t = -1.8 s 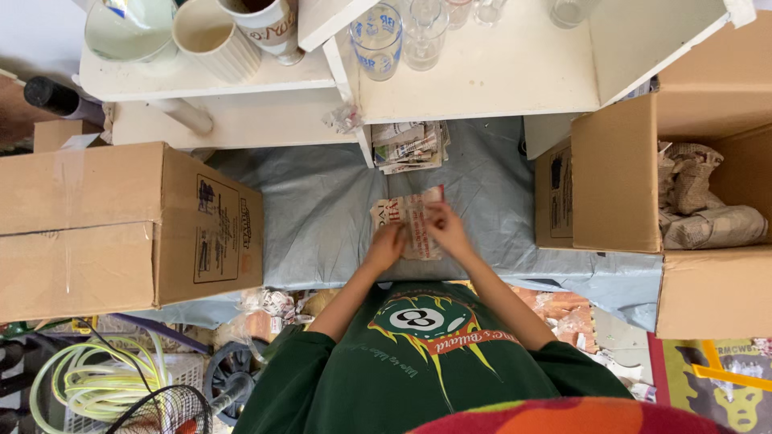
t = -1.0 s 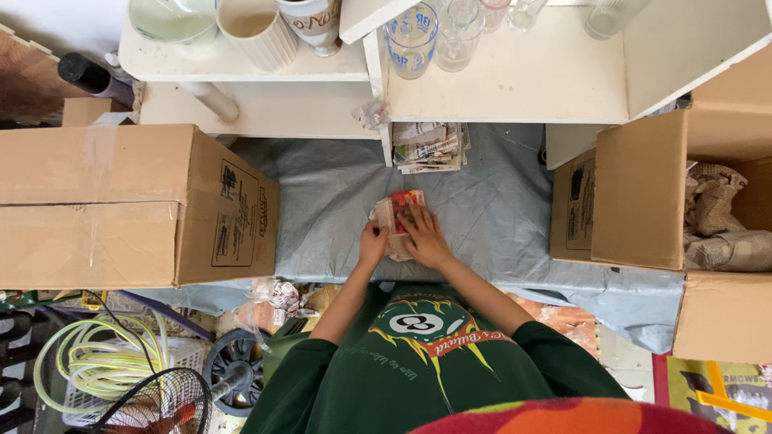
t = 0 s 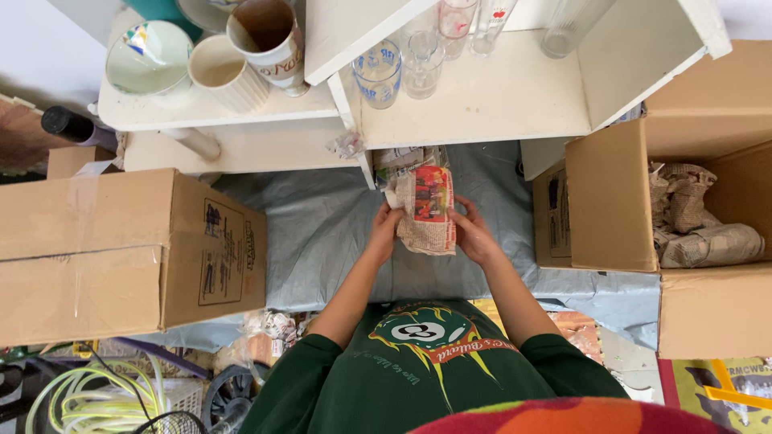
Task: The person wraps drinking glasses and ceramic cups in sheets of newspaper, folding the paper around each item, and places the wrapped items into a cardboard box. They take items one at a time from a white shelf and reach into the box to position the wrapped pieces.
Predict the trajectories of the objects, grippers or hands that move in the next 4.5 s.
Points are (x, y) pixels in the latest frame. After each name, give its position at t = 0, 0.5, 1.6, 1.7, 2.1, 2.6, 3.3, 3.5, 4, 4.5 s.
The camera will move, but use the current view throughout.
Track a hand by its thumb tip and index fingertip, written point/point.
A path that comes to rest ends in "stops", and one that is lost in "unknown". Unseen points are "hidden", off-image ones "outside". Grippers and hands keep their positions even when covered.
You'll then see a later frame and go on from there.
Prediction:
newspaper sheet with red print: (423, 210) (441, 189) (408, 174) (412, 173) (405, 159) stops
newspaper sheet with green print: (714, 246) (714, 246) (714, 246) (714, 246) (714, 246) (714, 246) (609, 234) (615, 222) (689, 212) (637, 195)
left hand: (400, 210)/(402, 201) (414, 199)/(406, 174) (406, 168)/(414, 170) (400, 170)/(405, 172) (444, 204)/(453, 201) (601, 210)/(612, 202) (546, 200)/(536, 192) (552, 198)/(545, 194) (628, 167)/(602, 219) (610, 197)/(589, 158)
right hand: (454, 214)/(453, 201) (468, 180)/(464, 170) (420, 167)/(428, 143) (431, 182)/(442, 156) (486, 241)/(490, 220) (684, 212)/(690, 185) (613, 258)/(578, 218) (613, 239)/(589, 213) (661, 243)/(684, 201) (611, 263)/(630, 233)

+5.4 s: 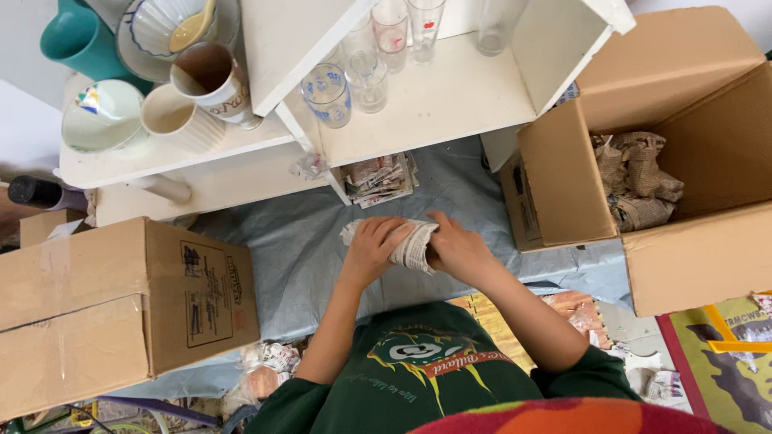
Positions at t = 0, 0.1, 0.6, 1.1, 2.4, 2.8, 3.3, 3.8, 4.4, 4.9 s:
newspaper sheet with green print: (401, 241) (399, 245) (400, 245) (399, 247) (384, 224) (371, 231) (364, 235) (405, 235) (420, 226) (419, 235)
left hand: (403, 254)/(409, 225) (399, 256)/(405, 225) (405, 260)/(404, 228) (404, 259)/(395, 230) (388, 250)/(380, 243) (380, 253)/(375, 245) (361, 247)/(356, 244) (360, 234)/(355, 223) (383, 242)/(394, 236) (364, 242)/(390, 232)
right hand: (431, 258)/(426, 234) (425, 250)/(421, 229) (428, 252)/(423, 235) (424, 255)/(424, 240) (406, 200)/(404, 201) (384, 214)/(382, 209) (407, 207)/(405, 194) (397, 271)/(396, 240) (428, 212)/(457, 176) (399, 243)/(398, 220)

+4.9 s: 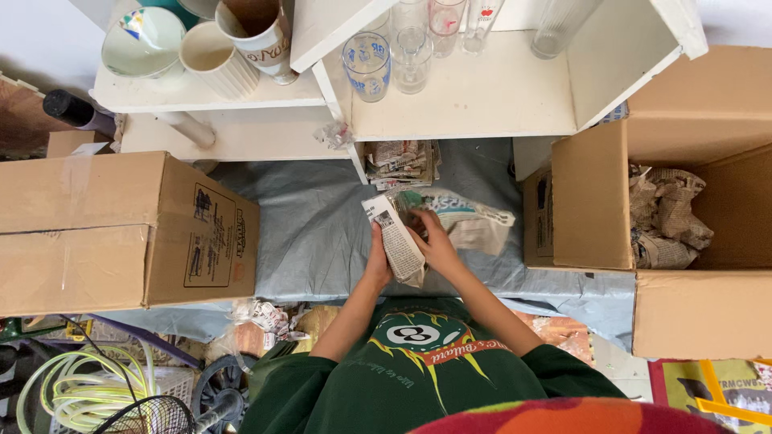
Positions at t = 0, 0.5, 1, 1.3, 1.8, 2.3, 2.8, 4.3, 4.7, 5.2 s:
newspaper sheet with green print: (428, 229) (410, 222) (370, 213) (359, 227) (364, 234) (359, 237) (361, 237) (378, 229) (413, 250) (407, 252)
tall clear glass: (411, 217) (426, 219) (558, 99) (570, 57) (569, 47) (580, 41) (586, 44) (576, 56) stops
left hand: (373, 224)/(400, 220) (384, 216)/(387, 210) (327, 211)/(334, 205) (323, 218)/(329, 212) (323, 227)/(330, 221) (318, 231)/(326, 224) (321, 231)/(330, 224) (337, 220)/(343, 211) (335, 230)/(329, 222) (387, 260)/(380, 230)
right hand: (406, 233)/(411, 211) (410, 239)/(423, 205) (515, 121)/(579, 80) (532, 73)/(596, 44) (521, 81)/(575, 73) (532, 73)/(584, 69) (534, 75)/(585, 77) (503, 126)/(550, 110) (462, 230)/(497, 207) (417, 282)/(420, 250)

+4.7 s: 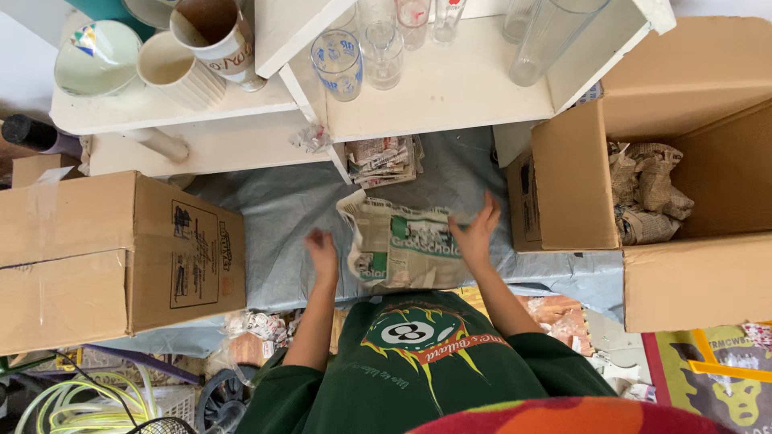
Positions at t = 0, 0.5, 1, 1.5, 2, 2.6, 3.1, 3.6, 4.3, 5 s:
newspaper sheet with green print: (404, 245) (398, 247) (398, 248) (401, 237) (398, 238) (401, 213) (397, 214) (391, 212) (398, 218) (383, 228)
left hand: (324, 232)/(318, 224) (379, 257)/(369, 227) (363, 252)/(351, 224) (357, 264)/(361, 241) (332, 298)/(344, 277) (338, 243)/(335, 250) (340, 248)/(332, 250) (368, 253)/(361, 231) (416, 250)/(415, 232) (371, 241)/(364, 239)
right hand: (451, 220)/(484, 194) (411, 275)/(411, 243) (438, 284)/(432, 275) (477, 276)/(463, 271) (478, 254)/(473, 245) (473, 182)/(489, 170) (399, 231)/(394, 204) (390, 227)/(385, 201) (430, 221)/(435, 220) (405, 249)/(407, 220)

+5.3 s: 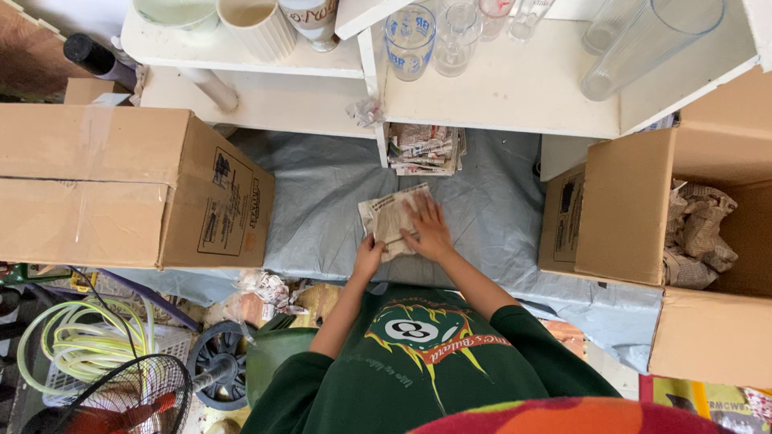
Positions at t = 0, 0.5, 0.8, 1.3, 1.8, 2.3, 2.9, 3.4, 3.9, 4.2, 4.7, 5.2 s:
newspaper sheet with green print: (398, 222) (396, 219) (396, 222) (415, 223) (456, 221) (463, 222) (458, 171) (423, 160) (416, 176) (417, 176) (424, 145) (424, 145)
left hand: (386, 238)/(385, 235) (403, 238)/(392, 210) (398, 241)/(378, 213) (387, 234)/(349, 214) (410, 220)/(411, 211) (429, 208)/(420, 203) (422, 177)/(422, 148) (430, 197)/(428, 168) (422, 217)/(408, 188) (417, 203)/(407, 174) (427, 196)/(429, 175) (579, 208)/(597, 200)
right hand: (401, 231)/(405, 199) (402, 233)/(405, 201) (404, 222)/(415, 195) (438, 220)/(435, 216) (453, 264)/(450, 243) (471, 234)/(470, 222) (479, 163)/(482, 156) (428, 123)/(443, 100) (401, 143)/(409, 120) (405, 148)/(412, 126) (468, 248)/(479, 219) (726, 275)/(742, 240)

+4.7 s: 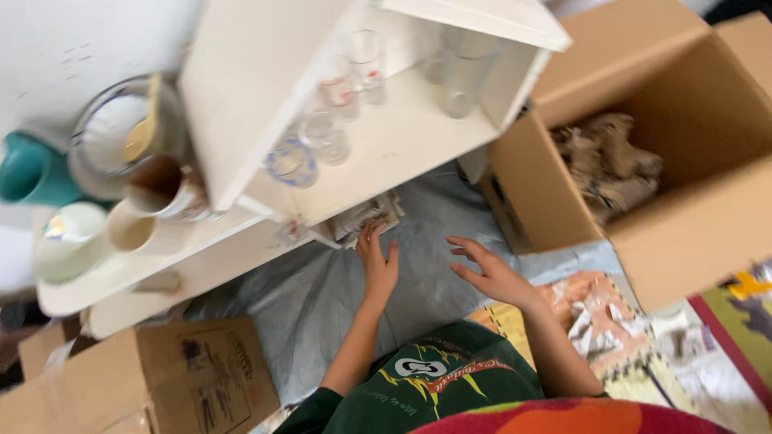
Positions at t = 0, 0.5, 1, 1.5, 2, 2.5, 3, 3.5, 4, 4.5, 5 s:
bundle wrapped in red and yellow printed newspaper: hidden (546, 150) (507, 155) (486, 153) (510, 140) (574, 136) (460, 218) (413, 250) (393, 255) (393, 252) (386, 245)
left hand: (395, 242)/(385, 224) (515, 192)/(524, 179) (507, 162)/(514, 139) (532, 161)/(533, 149) (537, 146)/(529, 127) (513, 176)/(527, 151) (463, 253)/(431, 203) (404, 274)/(391, 255) (378, 264)/(369, 256) (346, 276)/(339, 276) (396, 260)/(388, 260)
right hand: (453, 270)/(447, 239) (659, 182)/(651, 148) (528, 183)/(508, 164) (484, 177)/(470, 167) (522, 148)/(514, 129) (615, 158)/(638, 128) (502, 253)/(506, 233) (429, 276)/(427, 241) (419, 257)/(415, 251) (447, 247)/(445, 245) (393, 259)/(384, 248)

